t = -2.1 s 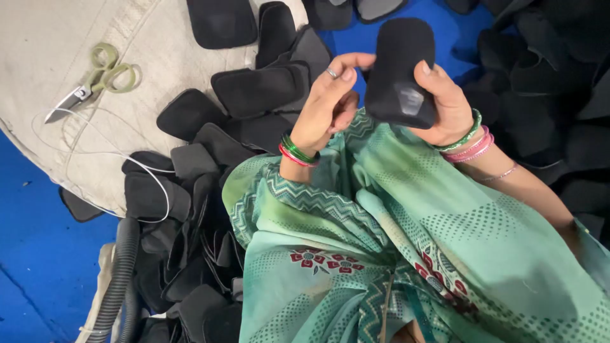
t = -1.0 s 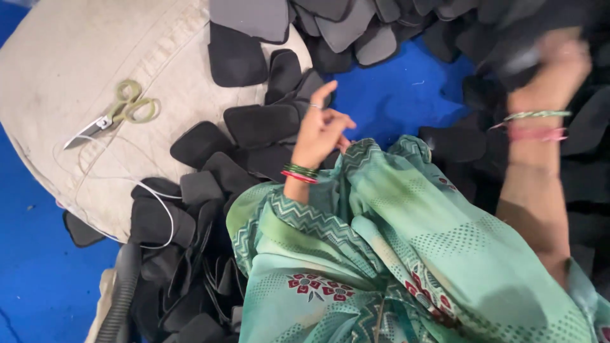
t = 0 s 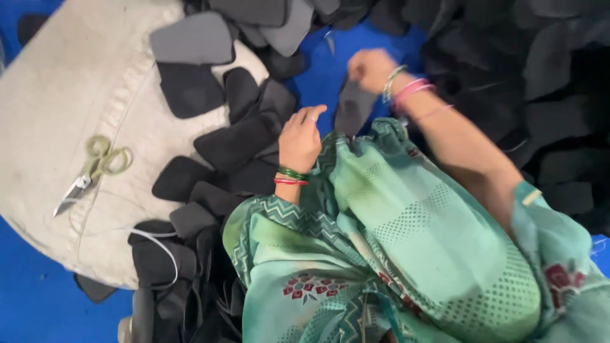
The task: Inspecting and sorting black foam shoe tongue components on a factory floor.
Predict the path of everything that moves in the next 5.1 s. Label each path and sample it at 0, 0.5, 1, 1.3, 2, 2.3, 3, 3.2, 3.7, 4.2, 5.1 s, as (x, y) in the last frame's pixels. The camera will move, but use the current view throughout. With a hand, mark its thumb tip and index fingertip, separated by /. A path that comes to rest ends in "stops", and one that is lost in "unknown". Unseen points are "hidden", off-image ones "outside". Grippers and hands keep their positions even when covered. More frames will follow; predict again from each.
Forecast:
black foam shoe tongue with grey lining: (355, 105) (335, 93) (332, 107) (328, 116) (328, 122) (327, 117) (323, 109) (322, 112) (333, 111) (330, 115) (326, 176)
left hand: (317, 128)/(324, 111) (322, 126)/(326, 120) (324, 129)/(326, 116) (318, 124)/(314, 120) (314, 120)/(313, 111) (308, 119)/(305, 108) (320, 111)/(309, 98) (313, 110)/(308, 97) (335, 111)/(327, 103) (321, 73)/(320, 63) (336, 113)/(337, 102)
right hand: (362, 79)/(353, 76) (358, 118)/(340, 104) (339, 123)/(338, 112) (336, 125)/(334, 100) (329, 116)/(322, 106) (335, 108)/(328, 95) (332, 110)/(326, 95) (330, 108)/(328, 99) (347, 105)/(339, 90) (333, 108)/(317, 83) (331, 123)/(308, 118)

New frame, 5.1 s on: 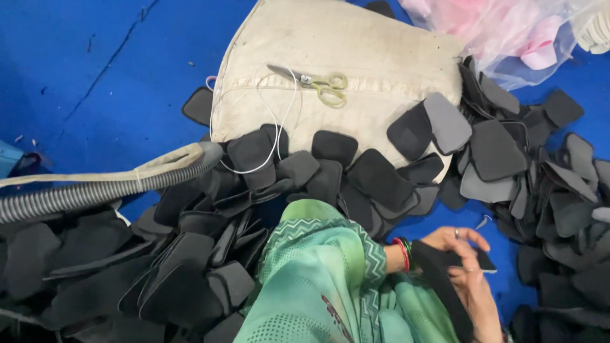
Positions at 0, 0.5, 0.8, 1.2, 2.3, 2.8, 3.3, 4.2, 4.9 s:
black foam shoe tongue with grey lining: (444, 278) (450, 289) (440, 285) (469, 304) (449, 261) (487, 262) (491, 228) (472, 243) (463, 253)
left hand: (471, 261)/(478, 258) (467, 263)/(473, 253) (459, 277)/(472, 268) (484, 249)/(486, 274) (476, 220)/(473, 224) (470, 204)/(473, 221) (458, 242)/(473, 236) (413, 268)/(430, 268) (416, 274)/(460, 286)
right hand: (479, 264)/(457, 239) (483, 278)/(464, 267) (451, 284)/(447, 266) (500, 302)/(491, 290) (432, 266)/(413, 294) (493, 289)/(484, 296) (522, 223)/(501, 211) (496, 234)/(492, 240) (503, 238)/(475, 244)

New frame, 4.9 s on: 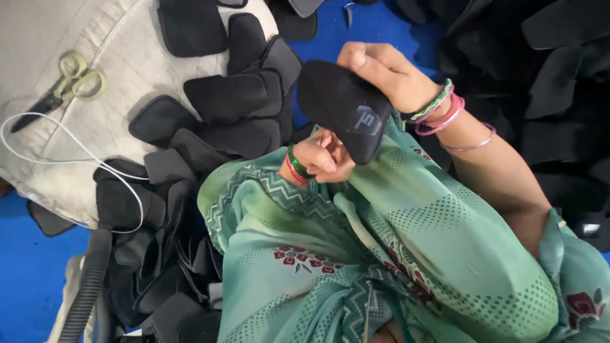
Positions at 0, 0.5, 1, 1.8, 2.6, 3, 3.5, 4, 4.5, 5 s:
black foam shoe tongue with grey lining: (344, 108) (342, 82) (357, 89) (354, 98) (389, 78) (462, 51) hidden hidden hidden hidden
black foam shoe tongue with grey lining: (306, 6) (306, 6) (306, 6) (306, 6) (306, 6) (306, 6) (306, 6) outside (349, 54) (337, 75)
left hand: (331, 168)/(370, 138) (292, 53)/(324, 62) (343, 81)/(338, 57) (332, 75)/(327, 80) (332, 89)/(340, 74) (341, 93)/(335, 75) (328, 96)/(329, 85) (342, 109)/(344, 99) (335, 80)/(321, 46) (329, 109)/(335, 84)
right hand: (354, 59)/(347, 84) (362, 109)/(352, 116) (346, 122)/(342, 120) (342, 116)/(330, 106) (370, 110)/(366, 74) (500, 39)/(514, 27) (363, 6)/outside outside (359, 98)/(353, 94) (357, 104)/(352, 99)

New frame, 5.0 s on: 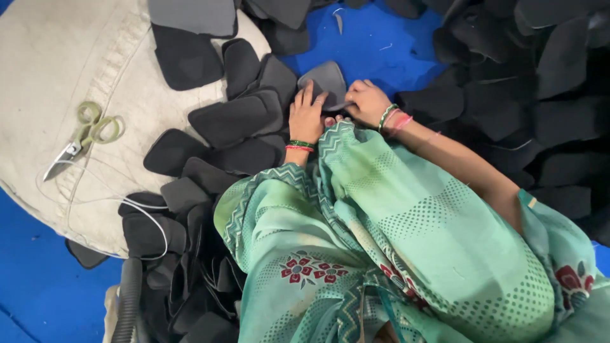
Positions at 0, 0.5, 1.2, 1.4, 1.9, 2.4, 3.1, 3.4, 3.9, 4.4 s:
black foam shoe tongue with grey lining: (323, 86) (329, 98) (331, 101) (330, 103) (331, 105) (330, 102) (310, 147) (291, 131) (329, 113) (331, 110)
left hand: (326, 116)/(326, 92) (322, 112)/(324, 102) (311, 88)/(310, 82) (309, 93)/(308, 86) (329, 113)/(321, 102) (323, 103)/(320, 101) (386, 143)/(389, 122) (416, 146)/(418, 124) (338, 78)/(326, 53) (324, 70)/(320, 80)
right hand: (353, 105)/(348, 101) (341, 97)/(335, 84) (338, 98)/(337, 89) (341, 99)/(340, 90) (338, 94)/(339, 83) (336, 111)/(333, 88) (329, 87)/(262, 92) (295, 95)/(278, 103) (331, 131)/(340, 136) (338, 124)/(356, 133)

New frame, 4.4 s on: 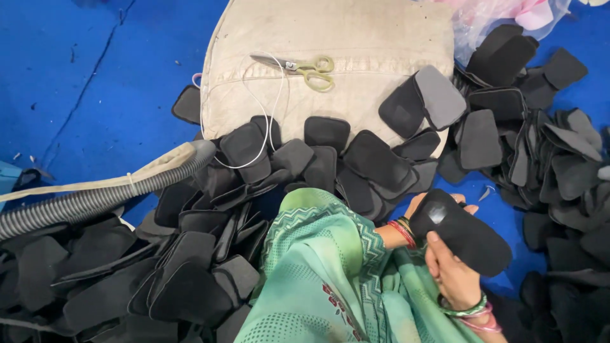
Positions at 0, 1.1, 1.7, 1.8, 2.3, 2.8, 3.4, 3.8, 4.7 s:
black foam shoe tongue with grey lining: (459, 232) (471, 247) (487, 228) (476, 227) (484, 224) (482, 225) (468, 219) (457, 225) (472, 232)
left hand: (477, 211)/(459, 210) (459, 194)/(459, 186) (451, 211)/(471, 203) (438, 236)/(455, 241) (433, 249)/(459, 254) (433, 238)/(463, 244) (446, 190)/(466, 220) (439, 189)/(453, 212) (443, 207)/(458, 202)
right hand: (436, 242)/(437, 259) (473, 246)/(447, 216) (517, 225)/(480, 208) (504, 219)/(472, 216) (506, 211)/(483, 200) (497, 213)/(477, 203) (491, 222)/(465, 216) (486, 237)/(467, 219) (470, 234)/(459, 226)

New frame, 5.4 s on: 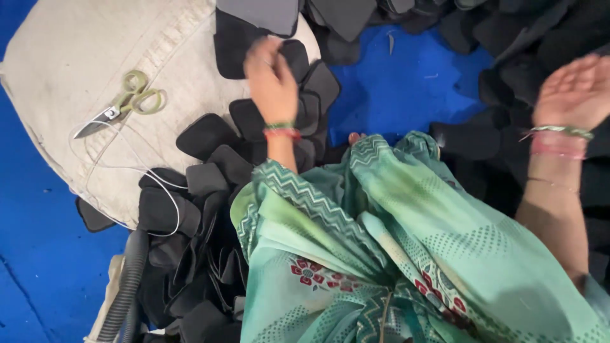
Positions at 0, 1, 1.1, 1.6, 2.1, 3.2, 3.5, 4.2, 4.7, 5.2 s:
black foam shoe tongue with light grey lining: (259, 13) (361, 91) (366, 94) (368, 108) (368, 114) (367, 127) (371, 126) (382, 118) (367, 109) (381, 147)
left hand: (279, 57)/(276, 40) (358, 114)/(346, 91) (355, 121)/(351, 100) (349, 117)/(353, 107) (354, 127)/(350, 109) (342, 106)/(345, 95) (348, 105)/(352, 93) (350, 125)/(357, 107) (346, 108)/(349, 100) (329, 102)/(353, 93)
right hand: (607, 73)/(602, 57) (378, 95)/(389, 70) (383, 91)/(392, 70) (380, 113)/(376, 94) (367, 125)/(369, 111) (365, 117)/(363, 106) (366, 119)/(365, 104) (366, 118)/(372, 97) (365, 113)/(363, 97) (393, 142)/(341, 99)

